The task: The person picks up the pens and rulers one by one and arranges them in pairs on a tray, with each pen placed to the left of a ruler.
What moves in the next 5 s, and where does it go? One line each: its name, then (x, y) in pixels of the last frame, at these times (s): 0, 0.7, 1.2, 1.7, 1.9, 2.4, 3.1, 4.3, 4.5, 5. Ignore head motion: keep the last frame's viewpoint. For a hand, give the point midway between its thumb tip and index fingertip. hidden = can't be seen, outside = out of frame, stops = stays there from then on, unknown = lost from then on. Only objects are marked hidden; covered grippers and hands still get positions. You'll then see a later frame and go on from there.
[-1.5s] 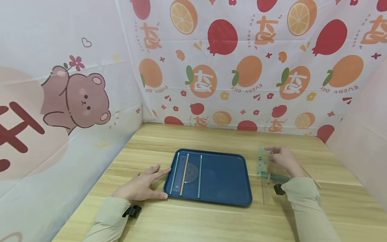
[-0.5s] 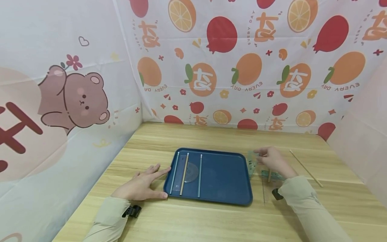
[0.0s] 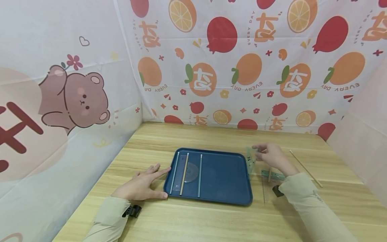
green transparent triangle ruler: (250, 161) (239, 163) (230, 165) (221, 166) (218, 166) (214, 170) (208, 173) stops
right hand: (244, 152) (231, 153) (223, 155) (213, 157) (210, 159) (205, 162) (200, 165) stops

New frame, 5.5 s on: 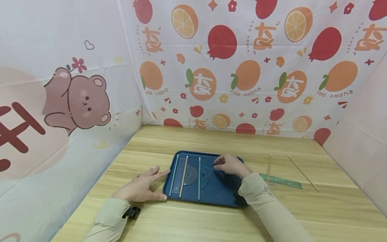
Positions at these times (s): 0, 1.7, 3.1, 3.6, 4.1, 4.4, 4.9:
right hand: (204, 167) (230, 159) (248, 160) (251, 162) (255, 163) (256, 162) (259, 164)

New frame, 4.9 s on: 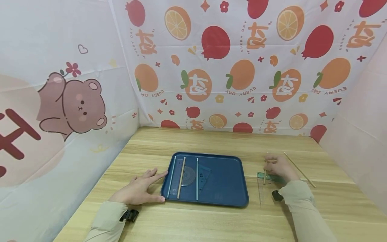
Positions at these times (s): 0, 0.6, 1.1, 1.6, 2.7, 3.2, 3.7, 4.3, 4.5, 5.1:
wooden pencil: (266, 169) (267, 168) (267, 168) (266, 168) (256, 170) (251, 170) (245, 170) (238, 171) (236, 172) (229, 174)
right hand: (256, 163) (257, 163) (257, 163) (256, 163) (246, 163) (241, 163) (235, 165) (227, 167) (225, 167) (217, 168)

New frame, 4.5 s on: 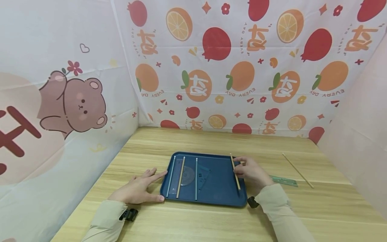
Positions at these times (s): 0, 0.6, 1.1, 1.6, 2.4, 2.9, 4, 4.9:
wooden pencil: (235, 171) (228, 173) (222, 176) (218, 178) (214, 178) stops
right hand: (224, 166) (216, 168) (210, 171) (206, 172) (203, 174) (203, 174) (210, 171) (224, 170)

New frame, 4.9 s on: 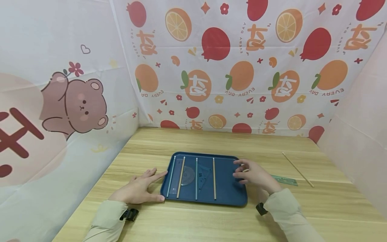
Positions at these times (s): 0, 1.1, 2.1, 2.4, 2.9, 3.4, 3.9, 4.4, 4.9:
green straight ruler: (282, 179) (282, 179) (282, 179) (268, 178) (266, 177) (264, 171) (263, 170) (260, 168) (260, 168)
right hand: (224, 170) (245, 172) (256, 177) (255, 179) (254, 179) (251, 178) (252, 179) (250, 181) (249, 181)

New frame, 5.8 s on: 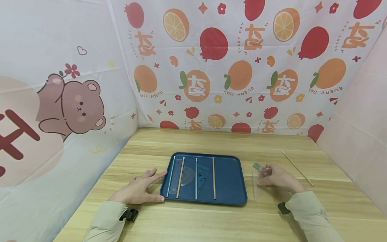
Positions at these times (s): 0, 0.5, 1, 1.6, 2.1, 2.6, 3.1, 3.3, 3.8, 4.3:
clear triangle ruler: (258, 183) (257, 180) (257, 178) (254, 176) (248, 174) (239, 173) (231, 173) (228, 173) (224, 174) (220, 175)
right hand: (249, 179) (248, 176) (248, 173) (245, 169) (238, 167) (229, 165) (221, 166) (218, 167) (215, 170) (213, 171)

